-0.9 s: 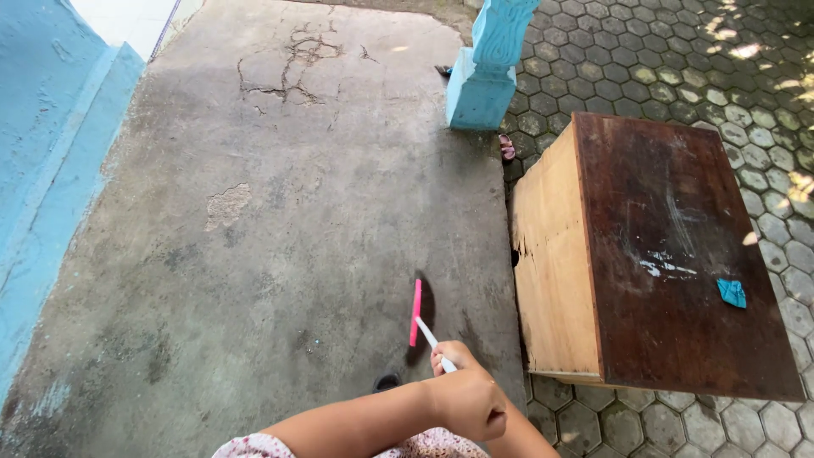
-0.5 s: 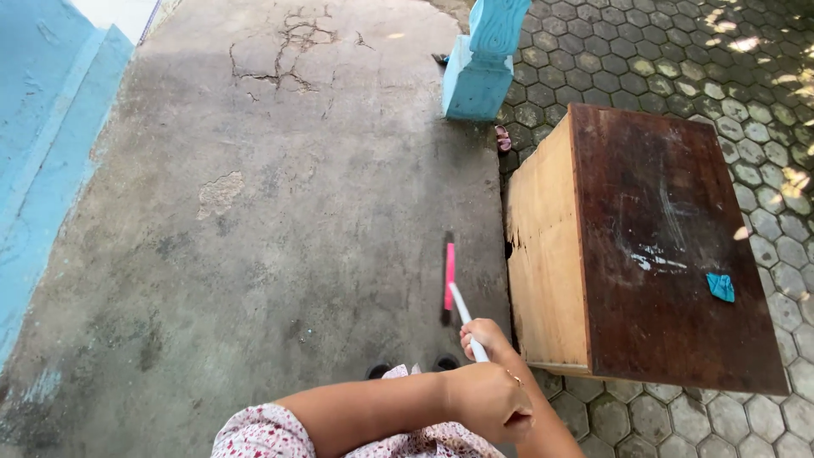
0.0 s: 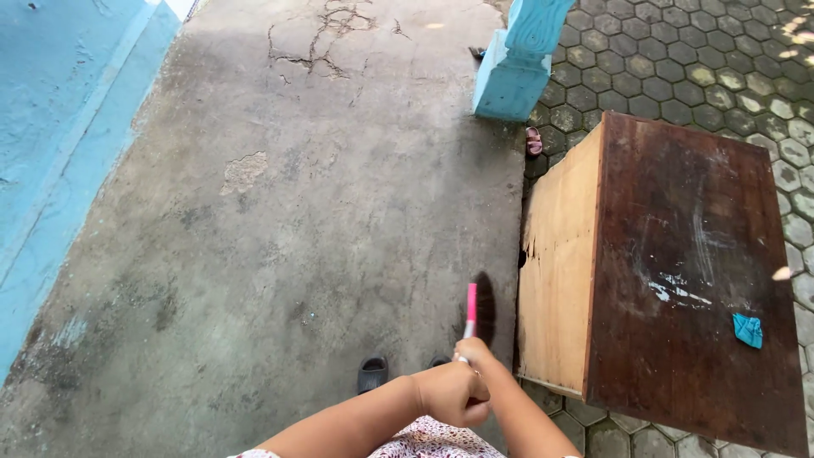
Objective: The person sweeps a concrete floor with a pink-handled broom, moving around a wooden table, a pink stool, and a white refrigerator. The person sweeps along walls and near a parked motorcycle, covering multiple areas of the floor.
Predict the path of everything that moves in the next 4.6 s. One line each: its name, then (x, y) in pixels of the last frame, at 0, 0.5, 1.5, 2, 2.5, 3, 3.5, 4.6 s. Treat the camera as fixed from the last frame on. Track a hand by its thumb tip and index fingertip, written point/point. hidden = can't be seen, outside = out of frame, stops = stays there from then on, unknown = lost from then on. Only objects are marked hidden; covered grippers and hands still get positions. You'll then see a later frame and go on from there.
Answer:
pink broom with white handle: (472, 321) (434, 296) (430, 295) (502, 275) (452, 291) (456, 247) (485, 269) (449, 246)
left hand: (479, 405)/(461, 407) (539, 418)/(513, 420) (514, 398)/(494, 400) (522, 380)/(501, 382) (491, 363)/(472, 370) (536, 350)/(515, 354) (494, 332)/(476, 338) (480, 305)/(464, 312)
right hand: (456, 350)/(461, 347) (455, 334)/(453, 332) (443, 328)/(442, 327) (492, 313)/(487, 311) (449, 322)/(447, 323) (466, 293)/(467, 290) (467, 306)/(469, 303) (441, 284)/(441, 280)

